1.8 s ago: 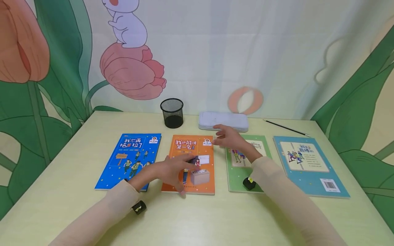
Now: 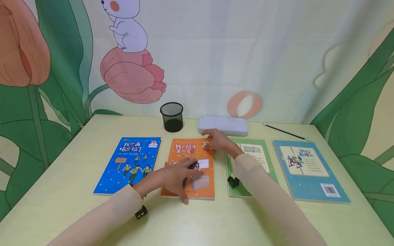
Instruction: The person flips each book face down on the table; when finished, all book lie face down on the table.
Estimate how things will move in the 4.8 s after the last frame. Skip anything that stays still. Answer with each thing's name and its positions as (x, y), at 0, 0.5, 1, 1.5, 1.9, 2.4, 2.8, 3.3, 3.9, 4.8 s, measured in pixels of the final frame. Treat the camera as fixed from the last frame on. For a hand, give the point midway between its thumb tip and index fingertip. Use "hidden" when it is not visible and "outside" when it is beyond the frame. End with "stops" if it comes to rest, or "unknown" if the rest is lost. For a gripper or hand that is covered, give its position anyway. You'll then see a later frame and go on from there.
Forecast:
orange book: (189, 167) (189, 166) (189, 166) (190, 166) (191, 163) (195, 154) (196, 150) (200, 142) (205, 137) (204, 136)
right hand: (202, 140) (204, 138) (204, 139) (204, 138) (206, 134) (209, 124) (211, 121) (215, 118) (218, 118) (221, 115)

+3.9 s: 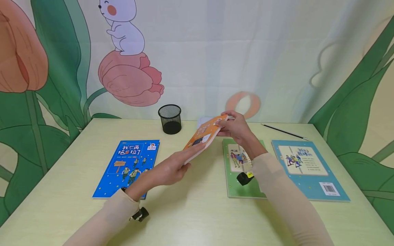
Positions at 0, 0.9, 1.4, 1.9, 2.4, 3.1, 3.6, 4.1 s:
orange book: (203, 137) (203, 136) (200, 136) (198, 134) (197, 128) (195, 125) (195, 128) (197, 129)
left hand: (197, 153) (194, 144) (188, 140) (184, 134) (181, 128) (176, 123) stops
right hand: (216, 119) (219, 116) (219, 112) (220, 108) (223, 113) (218, 119) stops

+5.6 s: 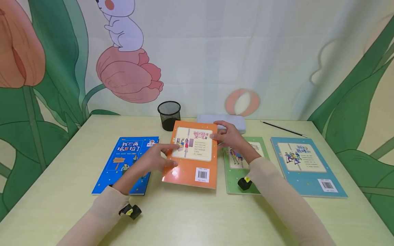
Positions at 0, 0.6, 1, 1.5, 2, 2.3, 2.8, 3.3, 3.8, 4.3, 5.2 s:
orange book: (192, 154) (188, 162) stops
left hand: (180, 152) (178, 160) (179, 162) (179, 162) (178, 161) (170, 155) (152, 155) (146, 168) unknown
right hand: (211, 128) (204, 136) (205, 139) (205, 139) (206, 140) (206, 138) (194, 129) (179, 129) (165, 131) (159, 133) (150, 136)

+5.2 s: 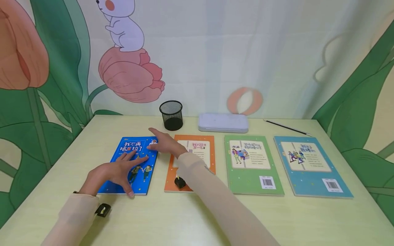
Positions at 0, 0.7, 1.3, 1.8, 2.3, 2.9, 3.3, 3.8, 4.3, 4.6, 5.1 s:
bright blue book: (129, 165) (129, 165) (130, 165) (130, 164) (129, 163) (131, 156) (140, 145) (145, 135) (146, 133) (146, 131) (148, 124)
right hand: (152, 136) (152, 137) (153, 135) (156, 136) (156, 136) (155, 127) (158, 119) (164, 113) (165, 111) (168, 109) (168, 104)

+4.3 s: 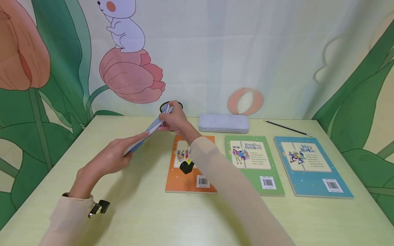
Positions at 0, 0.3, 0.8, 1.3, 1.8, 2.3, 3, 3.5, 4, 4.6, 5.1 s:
bright blue book: (147, 133) (147, 131) (149, 124) (146, 117) (142, 113) (139, 105) (141, 108) (143, 113) (143, 122) (136, 141) (135, 152)
left hand: (144, 142) (143, 138) (143, 133) (136, 128) (129, 122) (122, 116) (122, 116) (125, 117) (129, 124) (130, 140) (131, 150)
right hand: (166, 111) (168, 110) (168, 104) (165, 95) (169, 94) (172, 97) (175, 101) (175, 105) (174, 110) (166, 120) (164, 129)

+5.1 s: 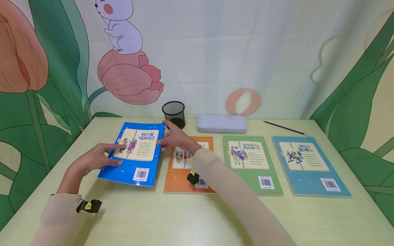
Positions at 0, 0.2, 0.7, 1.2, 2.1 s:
bright blue book: (134, 153) (133, 155) (134, 161) stops
left hand: (130, 151) (130, 153) stops
right hand: (163, 130) (162, 132) (162, 137) (162, 138) (165, 131)

